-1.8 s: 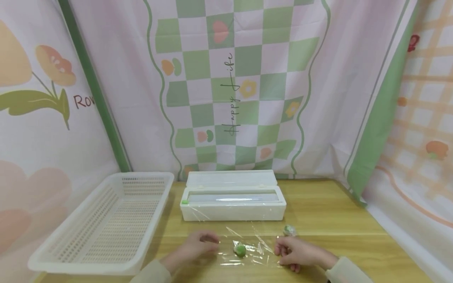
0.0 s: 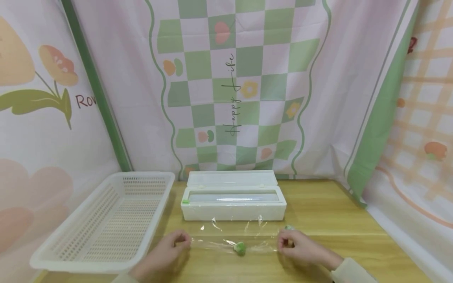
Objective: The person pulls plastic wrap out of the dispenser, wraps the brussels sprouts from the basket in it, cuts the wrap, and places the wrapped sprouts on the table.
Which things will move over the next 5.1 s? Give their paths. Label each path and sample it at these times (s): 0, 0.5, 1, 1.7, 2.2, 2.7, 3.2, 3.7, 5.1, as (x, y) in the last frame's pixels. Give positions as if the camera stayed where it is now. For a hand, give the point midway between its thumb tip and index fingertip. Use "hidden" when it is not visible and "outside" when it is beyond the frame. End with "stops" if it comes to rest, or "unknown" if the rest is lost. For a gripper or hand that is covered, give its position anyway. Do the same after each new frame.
green brussels sprout: (240, 248) (240, 248) (240, 246) (240, 243) (239, 242) (239, 240) (239, 239) (238, 235) (237, 231)
clear plastic wrap sheet: (235, 237) (235, 237) (234, 236) (234, 234) (234, 233) (234, 230) (236, 228) stops
left hand: (199, 242) (201, 243) (204, 245) (204, 249) (205, 244) (239, 239) (246, 244) (244, 239) (241, 233)
right hand: (289, 251) (287, 244) (284, 246) (286, 248) (288, 241) (263, 231) (252, 240) (252, 236) (253, 233)

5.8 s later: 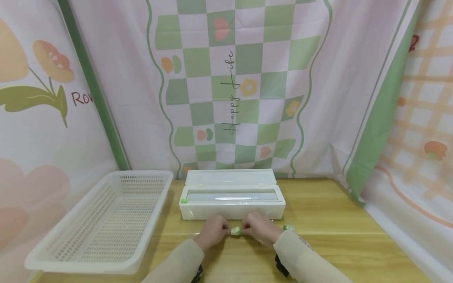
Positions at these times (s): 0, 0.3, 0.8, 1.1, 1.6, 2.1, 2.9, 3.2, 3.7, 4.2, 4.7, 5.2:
clear plastic wrap sheet: (235, 226) (235, 226) (235, 226) (246, 228) stops
left hand: (240, 233) (240, 234) (240, 234) (236, 225) (221, 200) (204, 192) (198, 197) (197, 198) (197, 203) stops
right hand: (252, 234) (252, 235) (252, 237) (253, 229) (238, 215) (221, 201) (199, 199) (196, 201) (195, 202) (198, 202) (199, 202) (203, 202)

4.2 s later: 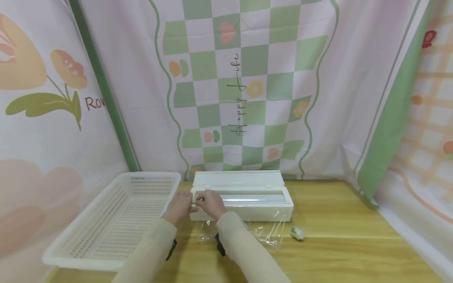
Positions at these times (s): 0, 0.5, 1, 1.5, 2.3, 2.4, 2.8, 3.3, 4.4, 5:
clear plastic wrap sheet: (251, 230) (251, 230) (251, 230) (251, 230) (251, 230) (251, 230) (251, 230) (251, 230) (251, 230) (240, 226)
small green slide cutter: (195, 202) (195, 201) (197, 201) (218, 203) (265, 203) (265, 203) (266, 202) (284, 202) stops
right hand: (205, 203) (206, 203) (210, 203) (230, 203) (277, 203) (276, 203) (277, 203) (294, 203) (288, 204) (290, 207)

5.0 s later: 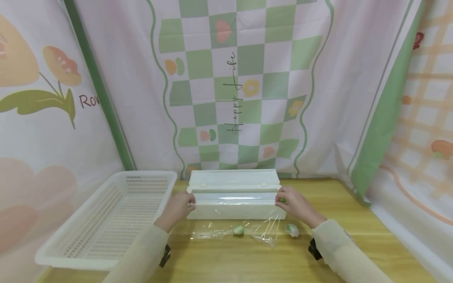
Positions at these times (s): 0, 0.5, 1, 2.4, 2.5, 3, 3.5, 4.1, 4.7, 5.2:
clear plastic wrap sheet: (236, 224) (235, 224) (235, 224) (235, 227) (235, 228) (236, 230) (236, 233) stops
left hand: (205, 206) (205, 210) (207, 211) (204, 220) (204, 222) (203, 229) (202, 235) (204, 238) (203, 240) (203, 233)
right hand: (285, 205) (285, 202) (285, 205) (289, 216) (289, 218) (293, 229) (293, 238) (292, 240) stops

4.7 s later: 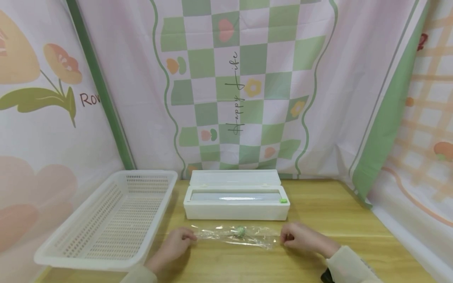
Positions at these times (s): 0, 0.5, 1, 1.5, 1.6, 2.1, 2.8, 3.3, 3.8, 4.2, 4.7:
left hand: (204, 241) (204, 234) (223, 229) (241, 231) (241, 234) (243, 236) (244, 233) (243, 234) (245, 236) (244, 241) (243, 244)
right hand: (293, 244) (291, 243) (278, 226) (256, 229) (254, 229) (251, 233) (253, 233) (255, 236) (256, 234) (253, 241) (255, 244)

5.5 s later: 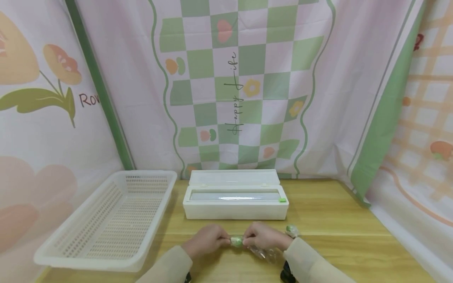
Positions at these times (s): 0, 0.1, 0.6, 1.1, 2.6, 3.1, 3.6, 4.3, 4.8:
green brussels sprout: (236, 241) (236, 241) (238, 239) (239, 234) (231, 232) (231, 232) (232, 235) (234, 238) (236, 236)
clear plastic wrap sheet: (239, 242) (239, 242) (242, 242) (243, 238) (235, 238) (235, 238) (229, 230) (226, 228) (227, 225)
left hand: (240, 244) (240, 244) (237, 230) (240, 236) (240, 229) (239, 229) (240, 232) (240, 234) (241, 231)
right hand: (253, 245) (254, 246) (255, 245) (256, 241) (251, 235) (250, 241) (247, 233) (244, 230) (244, 229)

